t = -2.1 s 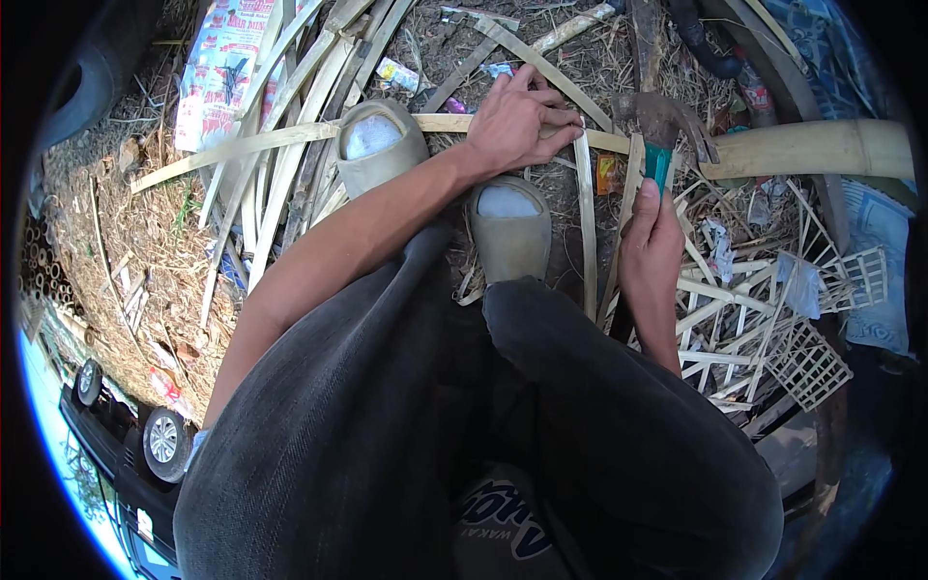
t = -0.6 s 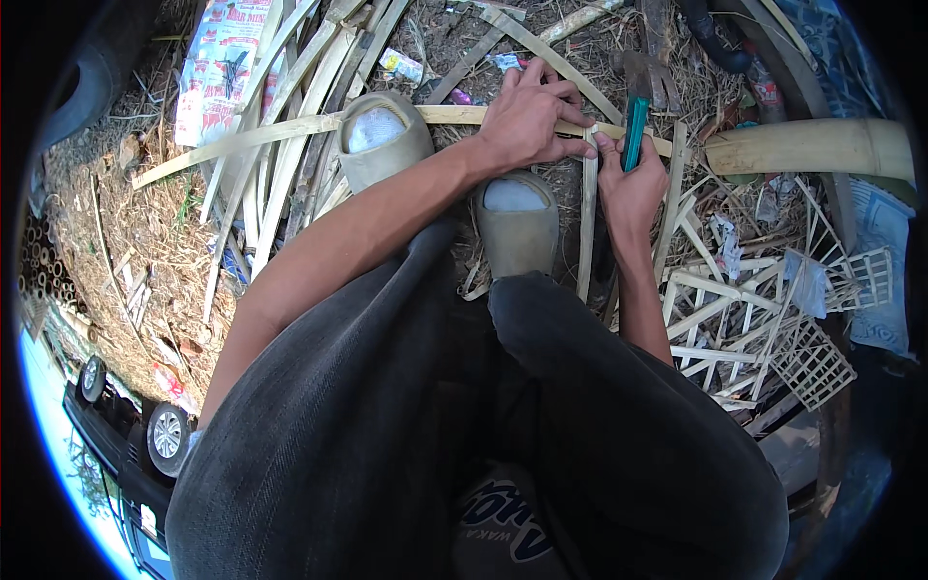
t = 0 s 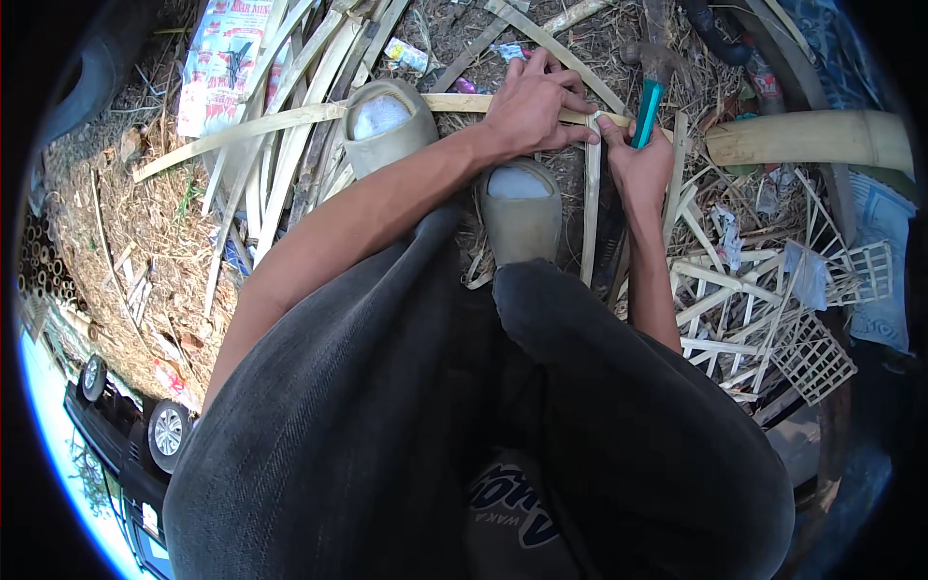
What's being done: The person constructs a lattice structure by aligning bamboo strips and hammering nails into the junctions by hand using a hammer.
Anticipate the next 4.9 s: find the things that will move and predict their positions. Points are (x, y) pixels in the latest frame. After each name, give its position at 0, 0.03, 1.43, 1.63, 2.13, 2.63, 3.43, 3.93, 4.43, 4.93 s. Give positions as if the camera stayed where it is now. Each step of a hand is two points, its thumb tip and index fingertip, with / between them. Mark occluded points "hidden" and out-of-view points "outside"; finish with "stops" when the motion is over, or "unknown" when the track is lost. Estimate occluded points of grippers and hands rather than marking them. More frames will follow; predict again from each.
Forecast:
claw hammer with green handle: (651, 99) (652, 100) (687, 179) (667, 179) (635, 165) (651, 207) (766, 104) (757, 211) (647, 337) (759, 303)
long bamboo strip with nailed crosspieces: (457, 103) (457, 103) (457, 103) (457, 103) (457, 103) (471, 98) outside (412, 43) (386, 104) (442, 99)
short bamboo strip: (592, 199) (592, 200) (596, 202) (598, 205) (592, 205) (594, 206) (652, 142) (598, 169) (556, 176) (639, 167)
left hand: (594, 146)/(591, 111) (593, 146)/(591, 111) (598, 136)/(591, 121) (601, 133)/(594, 116) (595, 129)/(586, 115) (600, 124)/(592, 110) outside (532, 15)/(512, 12) (504, 46)/(490, 41) (530, 54)/(518, 55)
right hand: (599, 119)/(626, 140) (600, 119)/(626, 142) (664, 194)/(638, 215) (661, 191)/(640, 215) (630, 183)/(620, 211) (606, 214)/(637, 234) (688, 126)/(739, 135) (685, 214)/(744, 202) (615, 338)/(628, 342) (744, 314)/(762, 300)

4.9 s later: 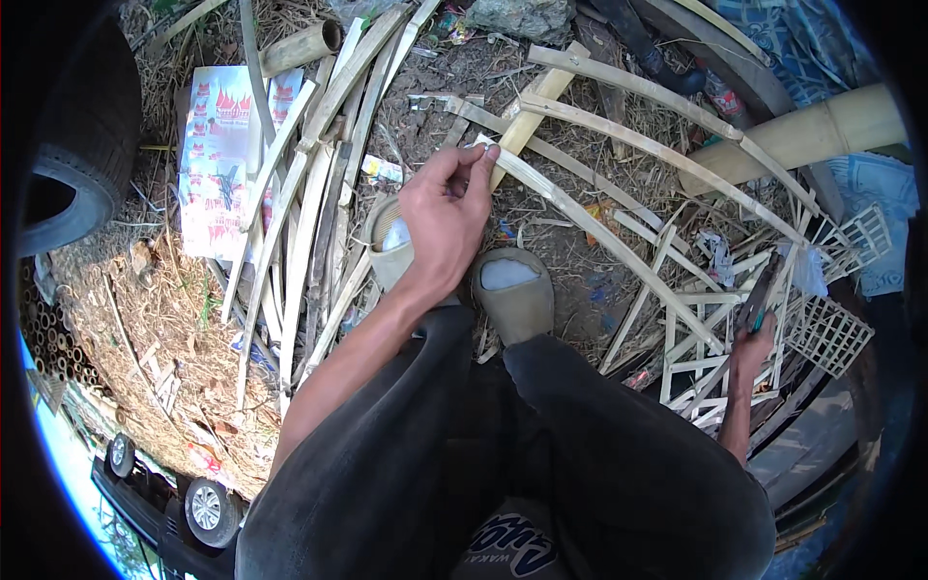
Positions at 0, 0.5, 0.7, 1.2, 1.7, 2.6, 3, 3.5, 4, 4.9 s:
claw hammer with green handle: (757, 312) (669, 303) (683, 302) (734, 296) (595, 154) (586, 165) (601, 195) (626, 151) (613, 171) (611, 165)
long bamboo strip with nailed crosspieces: (423, 222) (400, 217) (396, 223) (397, 234) (409, 212) (403, 233) (411, 223) (413, 217) (406, 237) (400, 246)
short bamboo strip: (609, 241) (556, 217) (566, 230) (554, 231) (539, 239) (524, 231) (545, 220) (562, 185) (553, 206) (547, 204)
left hand: (494, 154)/(484, 155) (464, 146)/(452, 145) (457, 155)/(448, 156) (447, 161)/(437, 168) (469, 154)/(459, 155) (453, 148)/(447, 142) (470, 141)/(462, 136) (470, 128)/(460, 124) (462, 159)/(451, 154) (491, 169)/(450, 133)
right hand: (744, 326)/(760, 308) (674, 321)/(683, 306) (682, 314)/(690, 300) (741, 312)/(743, 294) (586, 160)/(598, 150) (552, 185)/(578, 172) (552, 226)/(564, 226) (569, 188)/(607, 199) (560, 205)/(593, 216) (560, 199)/(592, 210)

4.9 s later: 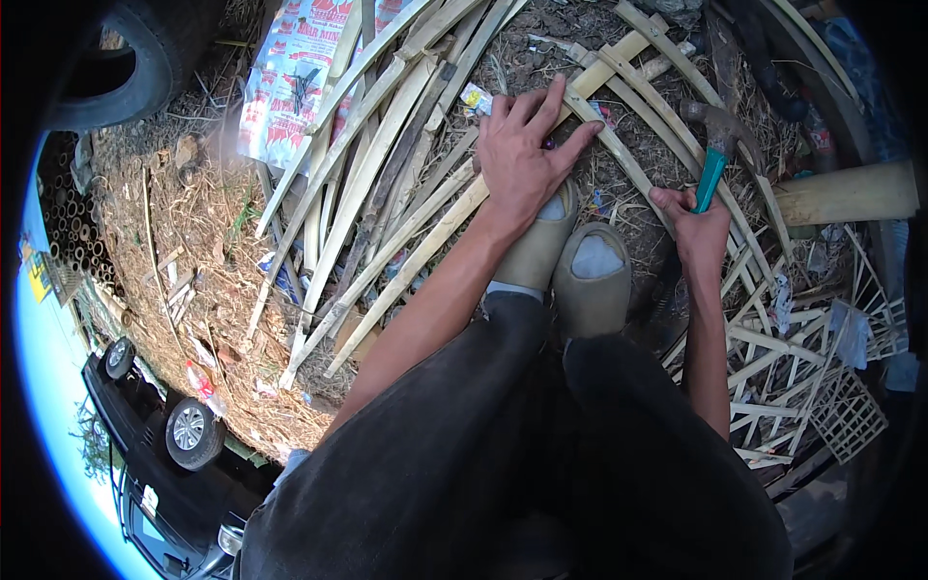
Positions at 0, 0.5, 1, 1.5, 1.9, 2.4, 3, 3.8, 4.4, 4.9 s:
claw hammer with green handle: (713, 168) (737, 197) (658, 197) (633, 177) (666, 207) (667, 202) (679, 189) (638, 109) (633, 107) (628, 73)
short bamboo strip: (647, 188) (653, 199) (639, 181) (641, 180) (643, 178) (642, 180) (647, 189) (620, 167) (619, 166) (631, 163)
left hand: (599, 134)/(564, 85) (601, 141)/(560, 87) (604, 143)/(570, 89) (603, 143)/(569, 89) (596, 140)/(574, 91) (605, 147)/(577, 94) (612, 152)/(575, 95) (578, 129)/(570, 94) (576, 122)/(569, 101) (387, 313)/(374, 281)
right hand: (655, 191)/(686, 210) (687, 195)/(695, 226) (644, 212)/(630, 224) (630, 198)/(632, 204) (641, 213)/(639, 207) (648, 219)/(643, 225) (681, 202)/(644, 227) (594, 135)/(635, 146) (589, 136)/(632, 148) (594, 119)/(629, 124)

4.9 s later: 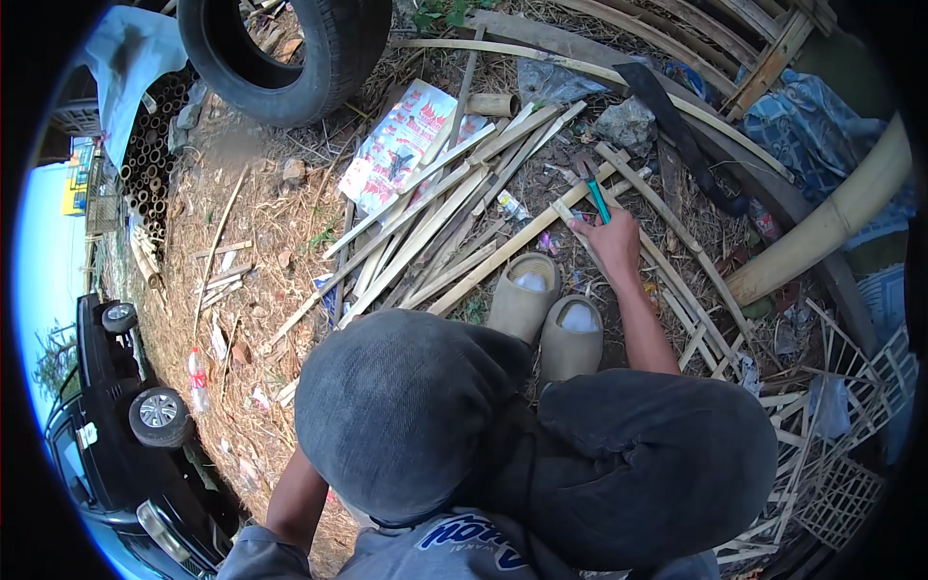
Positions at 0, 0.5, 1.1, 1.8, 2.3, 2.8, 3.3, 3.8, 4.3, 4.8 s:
claw hammer with green handle: (596, 193) (569, 189) (602, 211) (605, 211) (634, 190) (628, 261) (618, 250) (617, 252) (628, 248) (615, 244)
right hand: (570, 224)/(596, 229) (543, 221)/(573, 224) (565, 234)/(601, 245) (571, 229)/(606, 242) (624, 199)/(623, 232) (612, 278)/(617, 278) (612, 263)/(610, 259) (605, 261)/(612, 263) (613, 258)/(610, 255) (610, 255)/(615, 262)

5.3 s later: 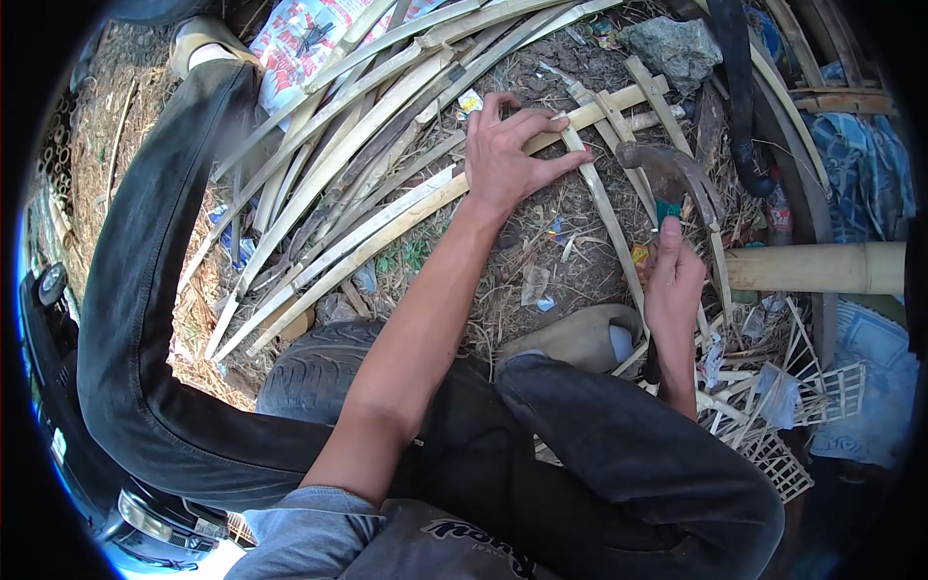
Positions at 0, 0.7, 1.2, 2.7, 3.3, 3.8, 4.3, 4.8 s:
claw hammer with green handle: (668, 209) (633, 223) (642, 187) (628, 207) (634, 186) (635, 193) (641, 213) (648, 198)
left hand: (584, 161)/(557, 126) (576, 163)/(544, 134) (561, 136)/(555, 132) (578, 158)/(557, 120) (576, 167)/(557, 124) (582, 173)/(554, 116) (587, 181)/(562, 118) (589, 178)/(561, 121)
right hand: (666, 220)/(653, 260) (630, 234)/(642, 264) (627, 201)/(629, 221) (621, 231)/(623, 223) (631, 221)/(621, 211) (629, 225)/(622, 213) (625, 240)/(628, 235) (631, 213)/(629, 221)

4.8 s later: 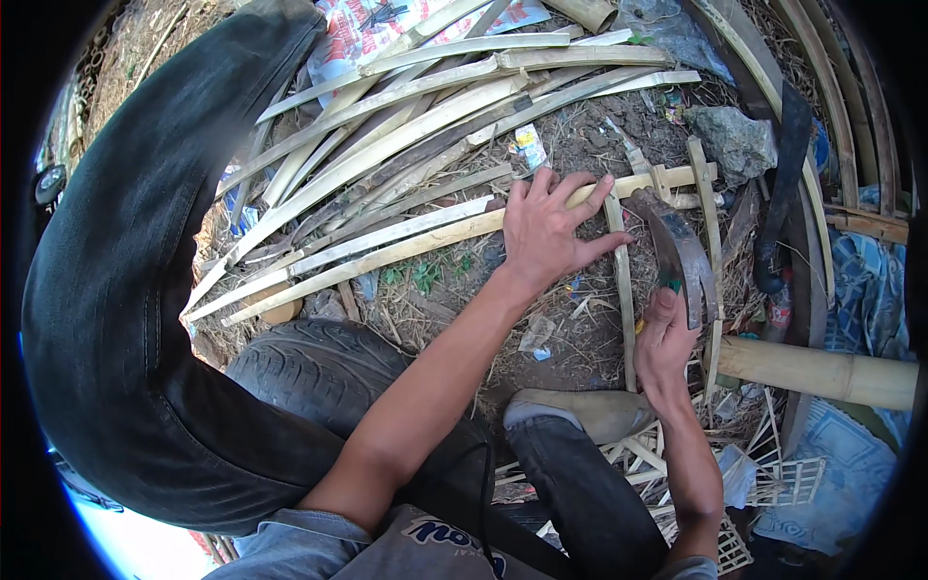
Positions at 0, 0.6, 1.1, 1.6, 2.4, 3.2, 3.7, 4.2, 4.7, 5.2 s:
claw hammer with green handle: (671, 278) (660, 263) (664, 259) (670, 260) (663, 260) (638, 238) (634, 250) (671, 275) (668, 261) (663, 261)
short bamboo strip: (625, 287) (626, 279) (626, 288) (628, 289) (616, 264) (620, 261) (621, 269) stops
left hand: (619, 243)/(610, 181) (625, 221)/(589, 189) (625, 238)/(584, 195) (628, 228)/(586, 198) (615, 216)/(578, 189) (623, 218)/(584, 194) (622, 215)/(589, 188) (624, 219)/(589, 194) (619, 221)/(589, 187) (609, 190)/(608, 174)
right hand: (653, 290)/(646, 295) (647, 274)/(640, 288) (657, 271)/(645, 289) (666, 272)/(654, 296) (663, 277)/(637, 312) (639, 276)/(635, 271) (631, 262)/(634, 269) (668, 288)/(636, 321) (622, 260)/(639, 279) (619, 256)/(636, 280)

